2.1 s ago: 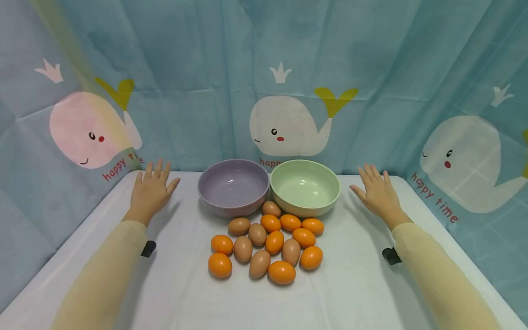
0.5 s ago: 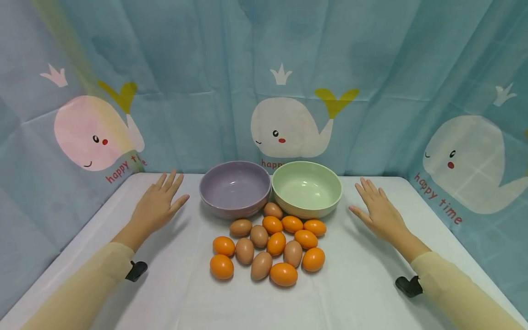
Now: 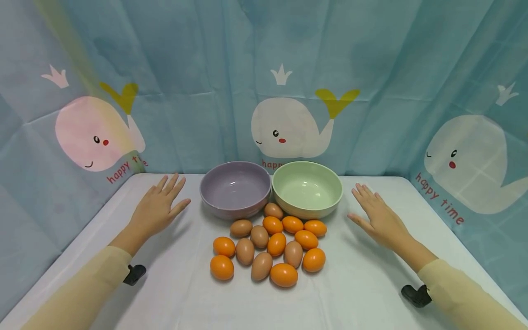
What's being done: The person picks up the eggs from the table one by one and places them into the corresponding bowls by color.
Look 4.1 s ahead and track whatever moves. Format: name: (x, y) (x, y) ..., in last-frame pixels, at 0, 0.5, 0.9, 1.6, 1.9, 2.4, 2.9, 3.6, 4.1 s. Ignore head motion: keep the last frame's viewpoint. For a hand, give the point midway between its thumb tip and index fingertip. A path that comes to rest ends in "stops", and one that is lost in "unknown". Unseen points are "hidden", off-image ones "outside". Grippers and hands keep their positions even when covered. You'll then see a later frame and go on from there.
left hand: (179, 191) (182, 196) (183, 198) (189, 190) (190, 189) (193, 186) (194, 189) stops
right hand: (348, 204) (339, 214) (335, 213) (332, 214) (334, 214) (327, 219) (320, 226) (317, 228) (316, 229)

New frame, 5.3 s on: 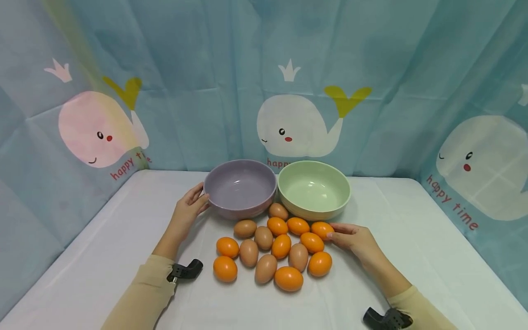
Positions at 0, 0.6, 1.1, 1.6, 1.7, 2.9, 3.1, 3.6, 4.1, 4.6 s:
orange egg: (323, 230) (324, 228) (325, 224) (322, 220) (322, 216) (317, 193) (315, 191) (313, 184) (305, 186) (302, 186)
right hand: (324, 231) (325, 228) (327, 224) (324, 219) (324, 216) (319, 193) (318, 190) (314, 183) (305, 184) (300, 185)

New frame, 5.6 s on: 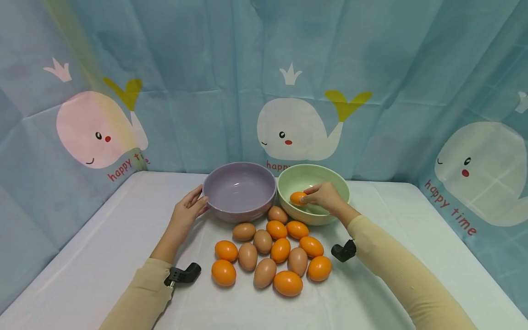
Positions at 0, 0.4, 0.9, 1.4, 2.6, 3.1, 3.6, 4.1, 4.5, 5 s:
right hand: (297, 197) (297, 199) (298, 199) (298, 199) (310, 203) (314, 218) (315, 227) (313, 236) (311, 240) (308, 243)

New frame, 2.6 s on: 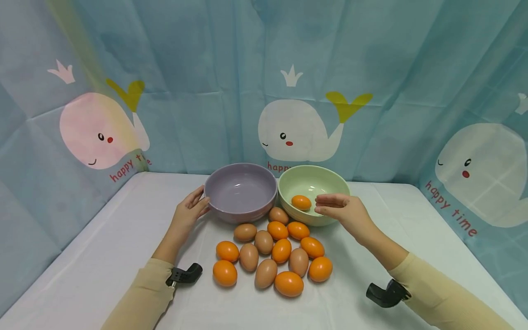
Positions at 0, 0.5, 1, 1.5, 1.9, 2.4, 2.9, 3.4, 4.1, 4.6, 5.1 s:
orange egg: (312, 247) (312, 247) (312, 247) (312, 247) (312, 247) (312, 247) (312, 246) (312, 247) (314, 243) (315, 230) (313, 210)
right hand: (311, 204) (315, 218) (316, 228) (313, 237) (312, 240) (309, 243) (307, 245) (307, 246) (309, 240) (310, 226) (309, 206)

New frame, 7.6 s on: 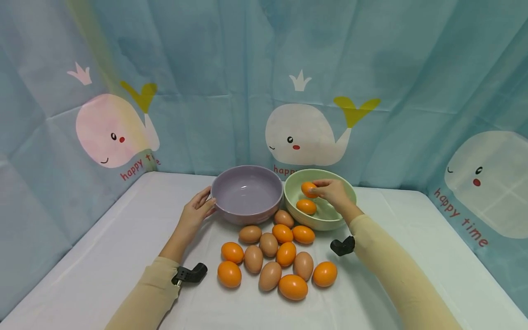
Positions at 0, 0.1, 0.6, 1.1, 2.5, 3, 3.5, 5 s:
orange egg: (325, 274) (325, 274) (325, 274) (325, 274) (325, 274) (325, 274) (325, 274) (326, 250)
right hand: (306, 187) (306, 187) (305, 190) (306, 192) (323, 230) (323, 249) (322, 260) (322, 249)

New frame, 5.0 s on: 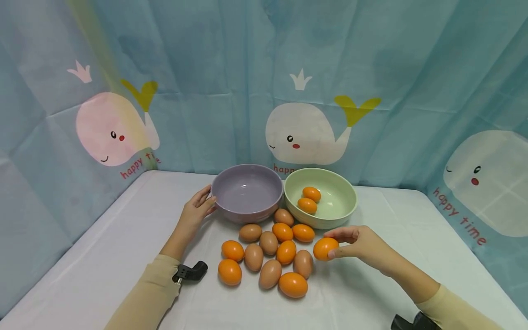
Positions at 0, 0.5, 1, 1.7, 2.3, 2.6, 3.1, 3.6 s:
orange egg: (326, 248) (323, 227) (316, 202) (306, 189) (305, 190) (304, 191) (304, 195) (304, 198)
right hand: (322, 247) (319, 223) (313, 199) (302, 186) (300, 186) (300, 187) (299, 191) (299, 193)

